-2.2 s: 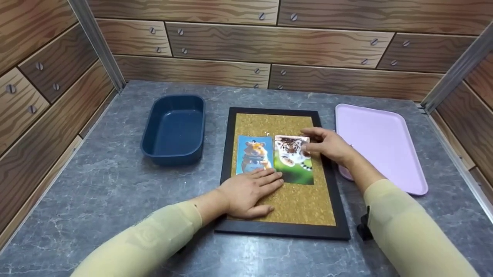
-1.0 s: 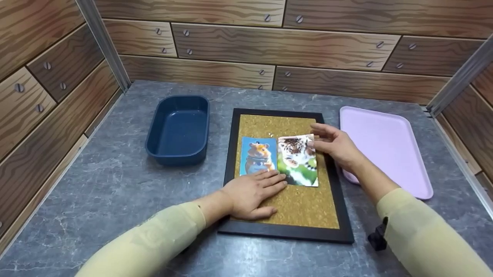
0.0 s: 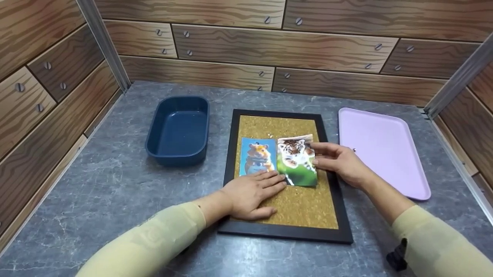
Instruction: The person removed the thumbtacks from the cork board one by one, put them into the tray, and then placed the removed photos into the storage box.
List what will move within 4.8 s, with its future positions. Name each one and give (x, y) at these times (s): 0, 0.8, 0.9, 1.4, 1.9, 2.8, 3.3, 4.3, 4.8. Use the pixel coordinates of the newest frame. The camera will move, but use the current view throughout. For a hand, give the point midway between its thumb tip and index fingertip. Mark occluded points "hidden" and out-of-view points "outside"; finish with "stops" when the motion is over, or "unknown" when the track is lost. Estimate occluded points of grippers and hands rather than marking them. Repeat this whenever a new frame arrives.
tiger photo: (297, 160) (296, 160) (296, 160) (296, 159) (297, 158) (304, 155) (311, 148) (298, 139) (286, 133)
right hand: (316, 157) (314, 162) (314, 162) (314, 162) (314, 162) (322, 158) (331, 152) (318, 143) (306, 137)

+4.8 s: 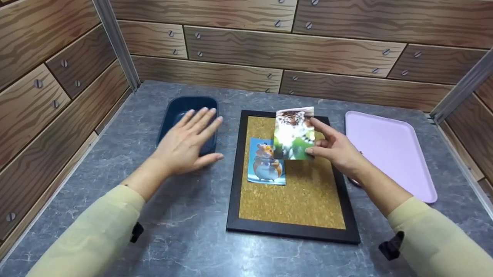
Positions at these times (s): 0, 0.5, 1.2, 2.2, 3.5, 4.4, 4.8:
tiger photo: (294, 134) (277, 126) (261, 122) (238, 117) (215, 115) (203, 125) (199, 128)
left hand: (230, 140) (203, 134) unknown
right hand: (314, 139) (297, 130) (282, 126) (260, 121) (236, 119) (224, 128) (220, 131)

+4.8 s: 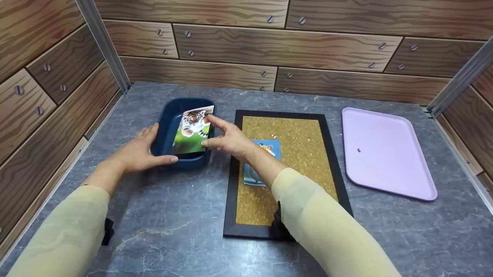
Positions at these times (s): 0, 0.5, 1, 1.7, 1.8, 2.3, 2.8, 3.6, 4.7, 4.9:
tiger photo: (193, 131) (190, 132) (188, 134) (187, 135) (187, 136) (183, 139) stops
right hand: (214, 133) (211, 133) (208, 137) (204, 139) (204, 138) (204, 138) (208, 130) (241, 117) (270, 122) (274, 124)

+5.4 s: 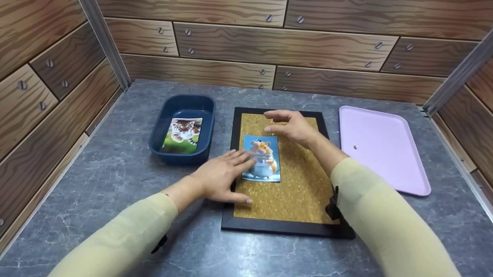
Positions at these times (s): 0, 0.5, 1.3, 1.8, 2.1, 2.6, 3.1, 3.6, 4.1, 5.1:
right hand: (272, 127) (271, 131) (267, 136) (266, 140) (266, 141) (265, 142) stops

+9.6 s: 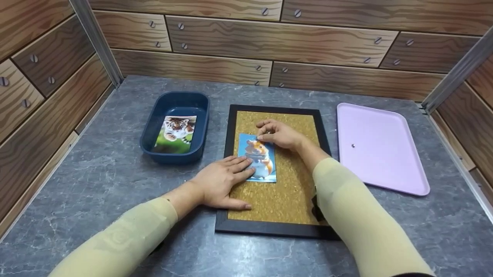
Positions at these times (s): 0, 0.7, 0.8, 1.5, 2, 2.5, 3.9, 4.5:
small metal thumbtack: (257, 138) (257, 136) (257, 136) (258, 131) (267, 127) (276, 125) (308, 121) (327, 122)
right hand: (265, 141) (265, 141) (265, 141) (266, 136) (274, 134) (285, 134) (316, 128) (334, 128)

